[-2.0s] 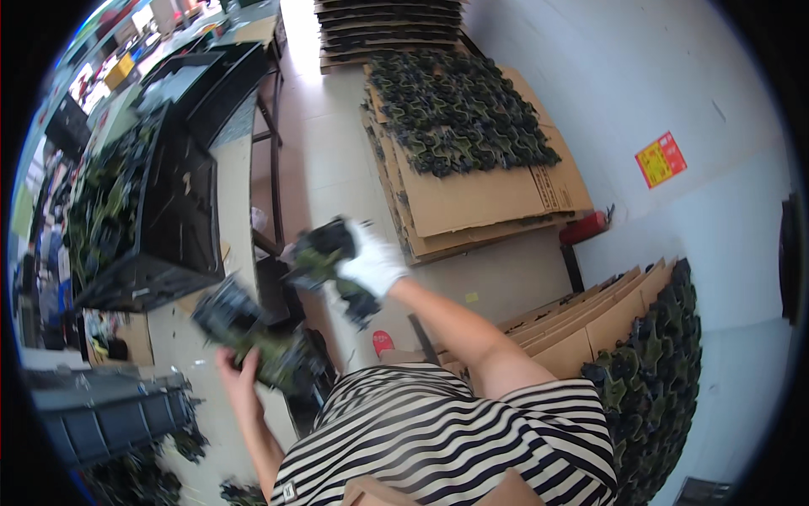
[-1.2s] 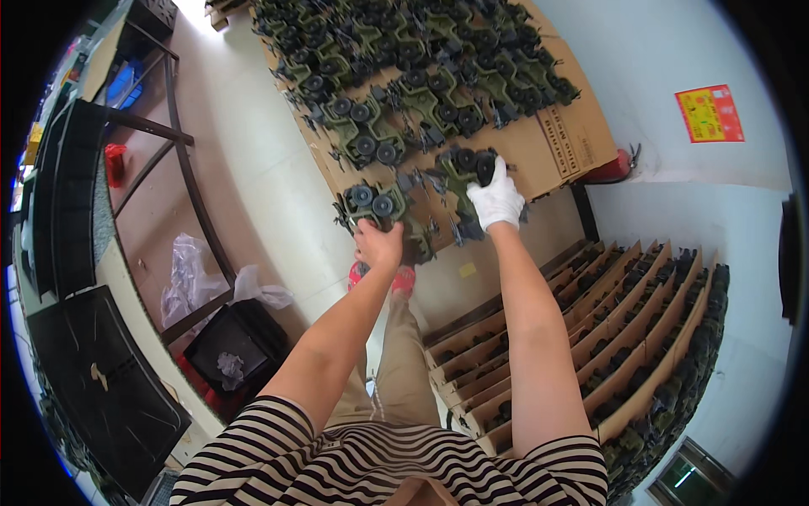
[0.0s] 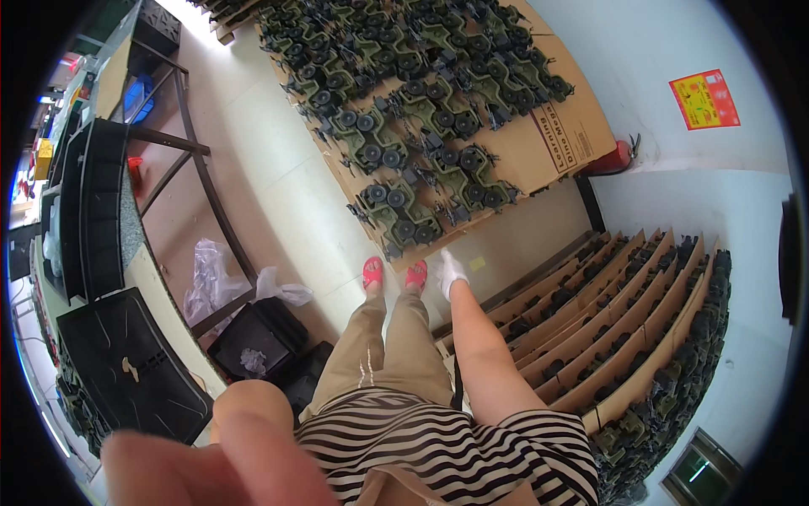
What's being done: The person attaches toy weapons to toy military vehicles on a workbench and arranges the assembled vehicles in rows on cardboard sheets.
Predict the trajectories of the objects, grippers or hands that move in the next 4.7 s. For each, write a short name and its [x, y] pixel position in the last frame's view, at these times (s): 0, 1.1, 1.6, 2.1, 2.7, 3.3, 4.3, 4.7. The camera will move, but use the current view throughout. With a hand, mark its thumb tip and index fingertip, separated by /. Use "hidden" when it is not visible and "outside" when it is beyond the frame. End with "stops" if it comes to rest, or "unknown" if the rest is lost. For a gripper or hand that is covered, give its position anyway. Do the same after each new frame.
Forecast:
pair of green toy military vehicles: outside outside outside outside outside outside outside [286, 469]
left hand: [408, 489]/[435, 449] [376, 263]/[375, 262] [266, 375]/[276, 373] outside outside outside outside outside/[231, 495]
right hand: [449, 246]/[441, 256] [462, 244]/[454, 254] [431, 273]/[435, 270] [293, 428]/[296, 411] outside outside outside/[284, 500] [291, 467]/[285, 442]

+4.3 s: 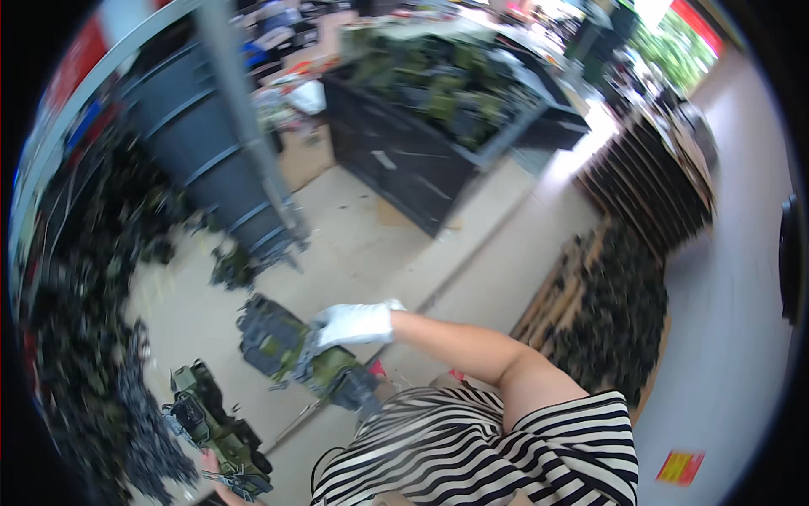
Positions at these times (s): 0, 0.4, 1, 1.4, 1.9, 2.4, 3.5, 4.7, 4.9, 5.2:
pair of green toy military vehicles: [217, 428] [320, 249] [577, 264] [603, 303] [644, 431] [602, 445] hidden hidden hidden hidden
pair of green toy military vehicles: [307, 354] [545, 350] [590, 456] [603, 432] [609, 436] [609, 436] hidden hidden hidden hidden
green toy military vehicle: [233, 266] [233, 266] [233, 266] [233, 266] [233, 266] [233, 266] [233, 266] [233, 266] [233, 266] [204, 255]
left hand: [207, 445]/[204, 433] [346, 273]/[353, 262] [579, 272]/[574, 275] [617, 304]/[606, 299] [640, 426]/[647, 427] [605, 433]/[603, 440] [498, 342]/[490, 338] [324, 463]/[331, 466] [317, 482]/[329, 485] [306, 490]/[320, 489]
right hand: [314, 351]/[322, 343] [547, 354]/[533, 342] [588, 463]/[583, 474] [597, 432]/[596, 438] [577, 463]/[580, 469] [523, 486]/[519, 493] [545, 358]/[541, 362] [293, 381]/[288, 356] [225, 347]/[197, 309] [214, 308]/[193, 286]

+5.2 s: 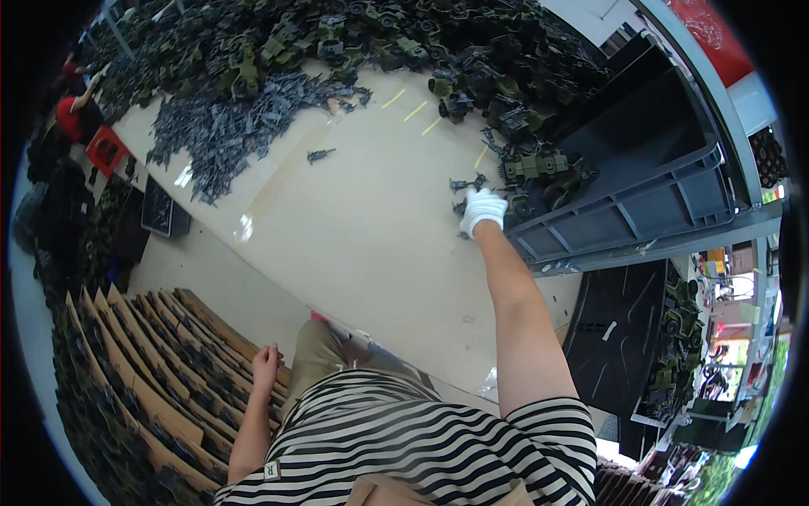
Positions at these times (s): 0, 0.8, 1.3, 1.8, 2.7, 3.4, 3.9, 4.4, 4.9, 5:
green toy military vehicle: [508, 202] [390, 197] [323, 200] [318, 199] [362, 232] [393, 260] stops
green toy military vehicle: [537, 166] [532, 147] [528, 157] [401, 225] [401, 259] [428, 272] stops
green toy military vehicle: hidden hidden hidden [556, 163] [556, 163] [556, 163] [559, 163] [469, 145] [418, 163] [393, 166]
green toy military vehicle: [455, 95] [455, 95] [455, 95] [455, 95] [455, 95] [455, 95] [455, 95] [455, 95] [393, 112] [373, 138]
left hand: [274, 345]/[279, 357] [389, 230]/[378, 187] [299, 213]/[309, 196] [298, 210]/[301, 195] [349, 243]/[351, 214] [367, 251]/[371, 225] [278, 217]/[279, 213] [430, 129]/[430, 96] [382, 129]/[378, 115] [351, 158]/[348, 140]
right hand: [460, 222]/[471, 190] [506, 155]/[545, 174] [535, 153]/[563, 169] [391, 260]/[429, 260] [400, 297]/[403, 300] [463, 236]/[476, 240] [537, 177]/[576, 196] [472, 179]/[462, 175] [410, 206]/[413, 198] [384, 209]/[393, 200]

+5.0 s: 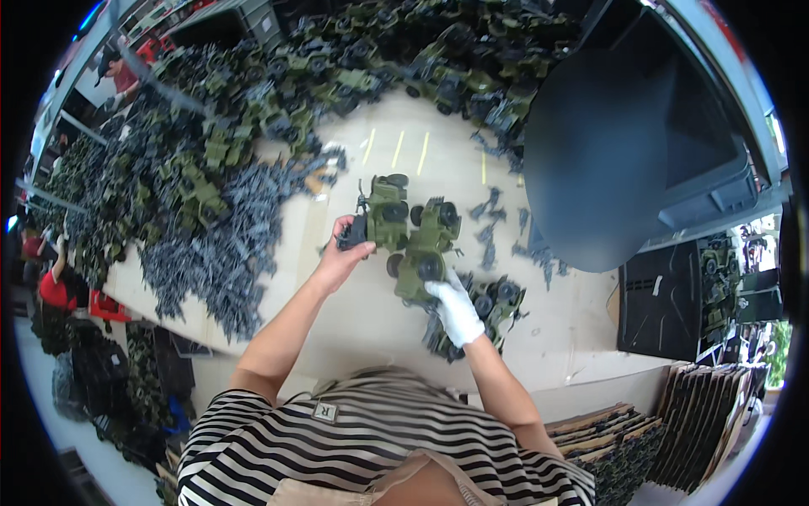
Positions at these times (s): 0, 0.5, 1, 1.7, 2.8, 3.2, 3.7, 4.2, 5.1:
green toy military vehicle: [426, 250] [379, 310] [464, 332] [533, 334] [526, 329] stops
green toy military vehicle: [382, 215] [342, 286] [436, 312] [501, 322] [502, 315] stops
green toy military vehicle: [202, 192] [202, 192] [202, 192] [202, 192] [220, 186] [267, 214] [282, 273] stops
green toy military vehicle: hidden hidden hidden hidden [274, 128] [274, 128] [270, 112] [231, 208] [322, 232]
green toy military vehicle: hidden hidden hidden hidden [227, 192] [212, 206] [213, 223] stops
left hand: [369, 243]/[354, 221] [333, 320]/[323, 307] [427, 339]/[410, 322] [462, 315]/[454, 299] [207, 225]/[189, 214] [199, 232]/[184, 217] [205, 295]/[204, 290] [245, 208]/[253, 199] [206, 263]/[201, 255]
right hand: [430, 285]/[430, 264] [387, 339]/[394, 308] [463, 363]/[472, 336] [530, 345]/[549, 328] [231, 207]/[238, 190] [288, 202]/[304, 197] [279, 143]/[303, 112] [259, 241]/[271, 190] [453, 307]/[475, 299]

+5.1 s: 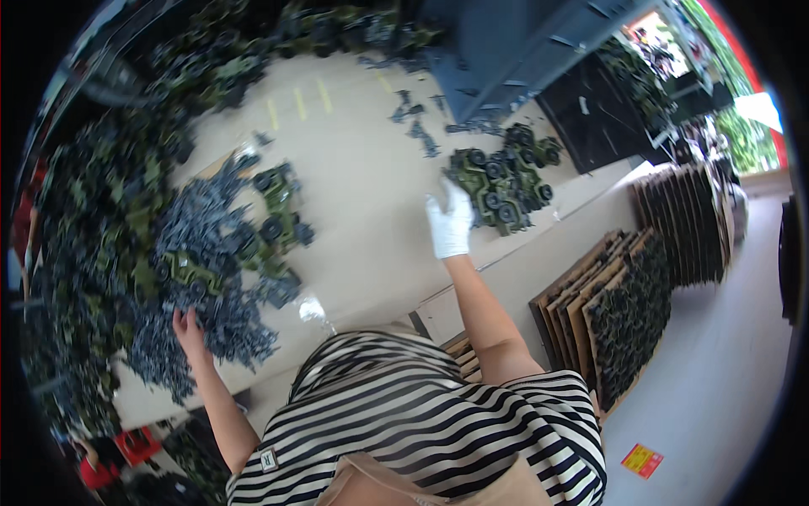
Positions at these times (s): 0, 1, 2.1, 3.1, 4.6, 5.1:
green toy military vehicle: [521, 158] [535, 170] [665, 285] [694, 397] [643, 415] [714, 387]
green toy military vehicle: [541, 152] [549, 168] [664, 295] [698, 400] [644, 418] [714, 388]
green toy military vehicle: [503, 192] [494, 194] [576, 211] [675, 313] [632, 395] [716, 383]
green toy military vehicle: [477, 187] [463, 183] [570, 193] [681, 307] [633, 388] [715, 382]
left hand: [188, 310]/[179, 308] [483, 202]/[452, 190] [575, 194]/[566, 188] [685, 311]/[688, 308] [635, 390]/[636, 394] [721, 388]/[726, 390]
right hand: [433, 199]/[448, 182] [525, 178]/[536, 137] [634, 281]/[638, 286] [619, 425]/[616, 441] [614, 415]/[616, 419] [580, 415]/[573, 423]

